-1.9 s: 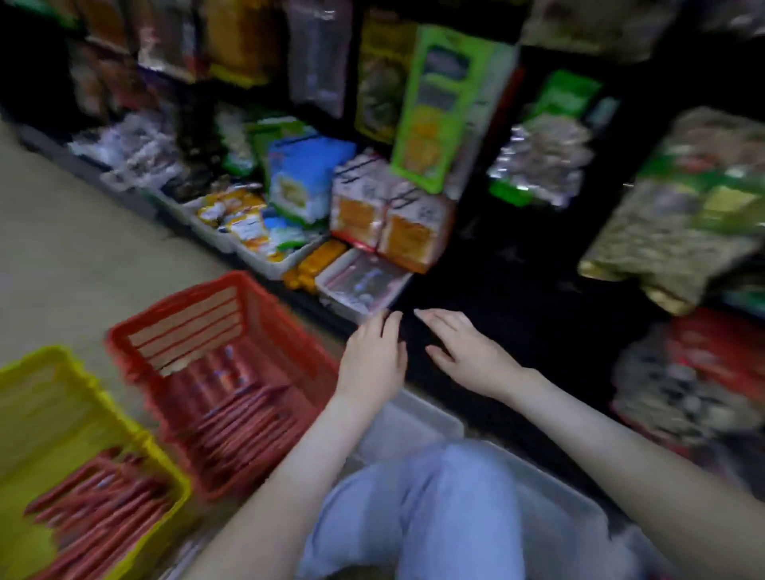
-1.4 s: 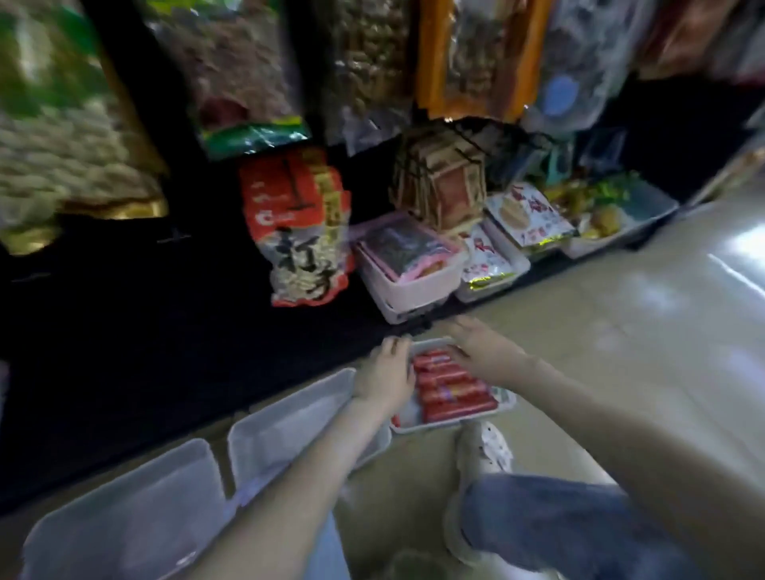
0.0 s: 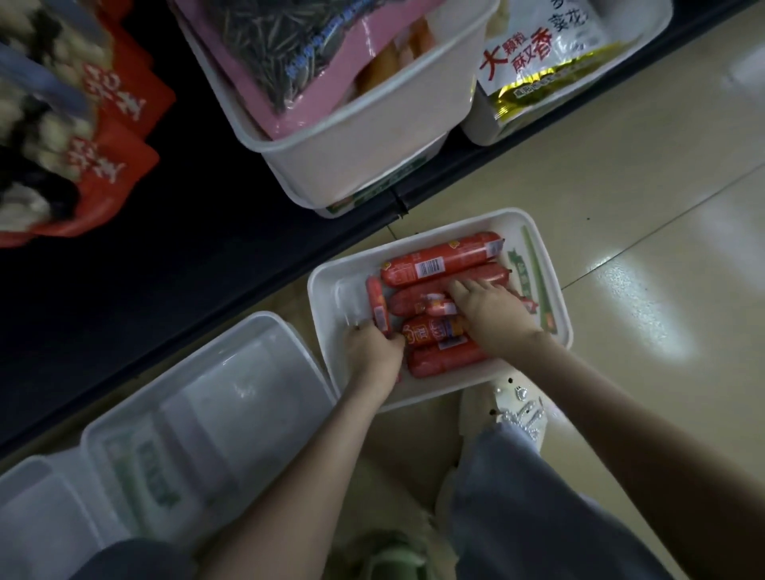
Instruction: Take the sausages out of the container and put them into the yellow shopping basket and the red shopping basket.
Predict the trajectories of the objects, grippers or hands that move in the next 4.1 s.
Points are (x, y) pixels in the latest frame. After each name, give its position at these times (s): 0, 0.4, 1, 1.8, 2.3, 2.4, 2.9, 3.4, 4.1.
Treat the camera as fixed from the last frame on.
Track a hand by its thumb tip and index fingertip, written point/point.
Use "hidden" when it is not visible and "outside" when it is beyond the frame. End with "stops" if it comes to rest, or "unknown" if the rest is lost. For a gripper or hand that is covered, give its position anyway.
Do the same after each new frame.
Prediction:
thin sausage with orange label: (378, 304) (349, 382) hidden hidden hidden hidden outside outside hidden
thin plain red sausage: hidden (484, 411) hidden hidden hidden hidden outside outside hidden
small thin red sausage: (460, 307) (410, 387) hidden hidden hidden hidden outside hidden hidden
left hand: (396, 333)/(389, 332) (362, 362)/(397, 349) unknown
right hand: (452, 318)/(446, 294) (358, 397)/(326, 304) unknown

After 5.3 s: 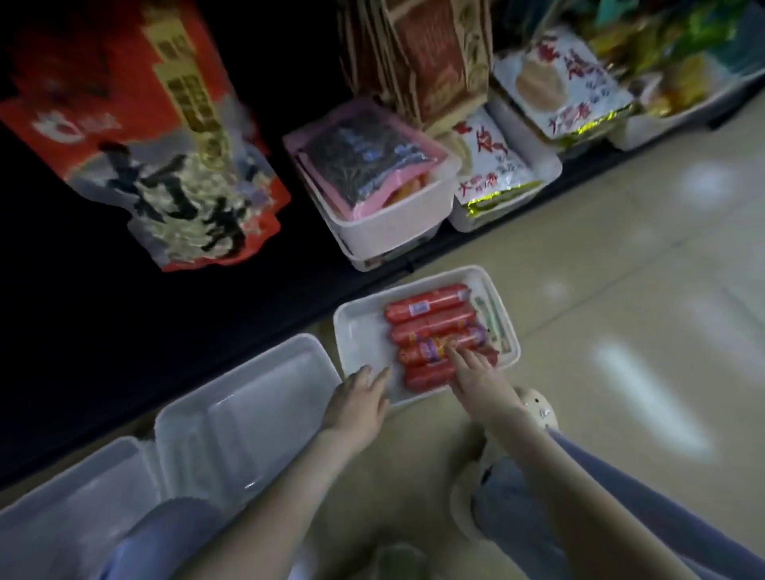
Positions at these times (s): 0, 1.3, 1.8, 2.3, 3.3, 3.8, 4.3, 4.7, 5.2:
thick pinkish-red sausage: (434, 324) (434, 324) (429, 344) (411, 351) hidden outside outside stops
thick sausage with colorful label: (442, 346) (445, 378) (394, 387) (372, 387) hidden hidden outside outside outside
left hand: (385, 394)/(388, 360) (441, 411)/(441, 363) (411, 376)/(393, 370) (394, 364)/(378, 361) unknown
right hand: (449, 373)/(450, 337) (447, 392)/(447, 343) (441, 377)/(437, 348) (428, 377)/(433, 339) unknown

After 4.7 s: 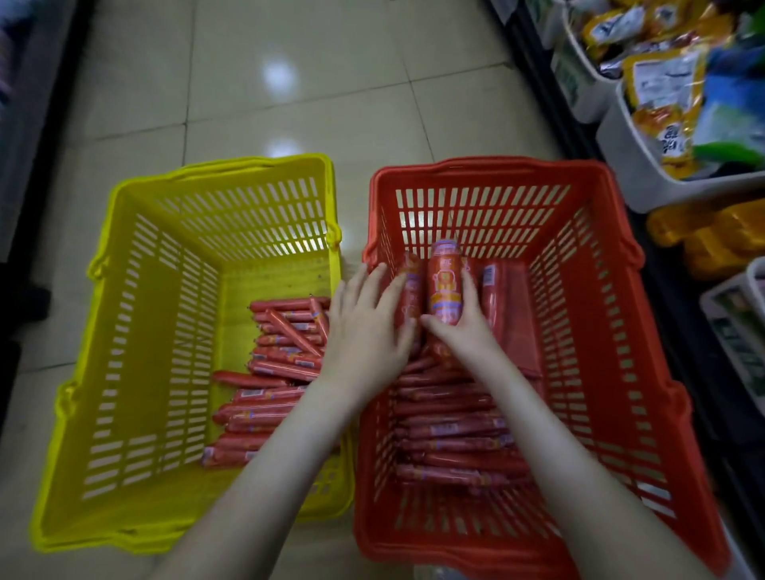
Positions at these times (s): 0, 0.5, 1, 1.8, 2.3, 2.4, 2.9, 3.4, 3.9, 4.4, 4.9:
left hand: (412, 316)/(394, 279) (395, 339)/(391, 299) (547, 404)/(529, 348) unknown
right hand: (419, 322)/(456, 270) (441, 345)/(470, 303) (580, 439)/(590, 354) unknown

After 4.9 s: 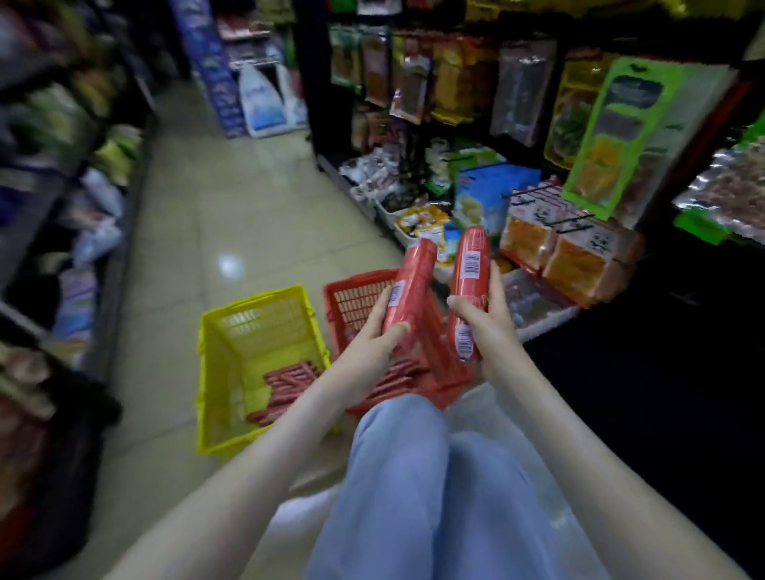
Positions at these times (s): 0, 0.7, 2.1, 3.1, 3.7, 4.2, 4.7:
thick red sausage with barcode: (408, 293) (267, 300) (394, 323) (390, 335) stops
thick red sausage: (469, 293) (369, 295) (415, 342) stops
pair of thin red sausages: hidden hidden hidden (298, 413) (294, 407) (329, 311) (475, 343)
left hand: (408, 327)/(397, 288) (276, 319)/(252, 295) (359, 351)/(348, 331) (302, 434)/(300, 404) (294, 403)/(295, 395) (339, 297)/(343, 293) (460, 329)/(459, 335)
right hand: (444, 301)/(481, 257) (345, 312)/(374, 267) (387, 339)/(402, 326) (320, 374)/(307, 365) (321, 373)/(313, 363) (327, 323)/(331, 289) (466, 343)/(464, 336)

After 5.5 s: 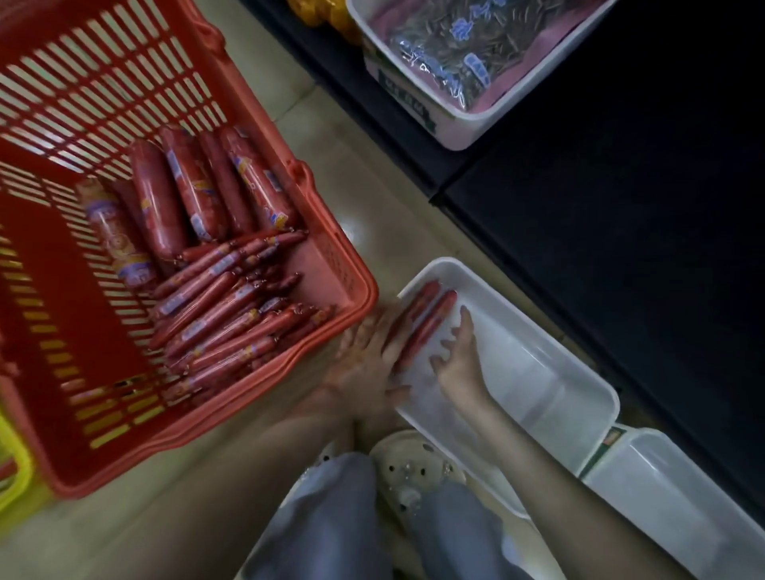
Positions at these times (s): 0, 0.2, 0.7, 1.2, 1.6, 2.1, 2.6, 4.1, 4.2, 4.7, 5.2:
thin red sausage: hidden hidden hidden hidden hidden outside (214, 209) (459, 360) (443, 347) (465, 332) (465, 332)
thin red sausage: hidden hidden hidden hidden hidden outside (229, 234) (419, 363) (418, 360) (455, 370) (483, 387)
thin red sausage: hidden hidden hidden hidden hidden outside (215, 280) (399, 377) (400, 374) (424, 383) (418, 372)
left hand: (411, 390)/(402, 322) (410, 388)/(401, 317) (349, 427)/(374, 396) (9, 444)/outside (82, 452)/(59, 374) outside (234, 275)/(204, 219) (424, 379)/(424, 347) (424, 374)/(422, 343) (449, 381)/(448, 356) (441, 371)/(431, 341)
right hand: (433, 348)/(458, 306) (427, 354)/(433, 297) (397, 300)/(401, 241) outside outside/(14, 419) outside (110, 281)/(195, 221) (450, 369)/(455, 345) (440, 371)/(435, 344) (461, 370)/(455, 344) (478, 392)/(495, 359)

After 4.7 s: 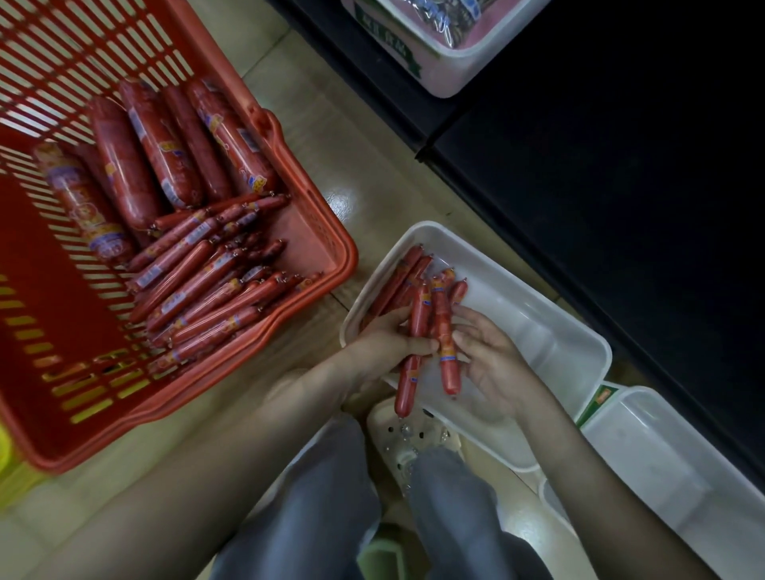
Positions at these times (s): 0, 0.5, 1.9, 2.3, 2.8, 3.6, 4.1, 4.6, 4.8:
thin red sausage: (446, 335) (475, 351) hidden hidden hidden hidden hidden hidden hidden
bunch of thin red sausages: hidden hidden hidden hidden (35, 373) outside hidden hidden hidden
left hand: (439, 347)/(438, 321) (431, 336)/(421, 307) (289, 335)/(312, 284) outside (49, 411)/(20, 336) outside unknown
right hand: (451, 335)/(446, 309) (470, 357)/(488, 323) (351, 287)/(354, 230) outside outside outside unknown

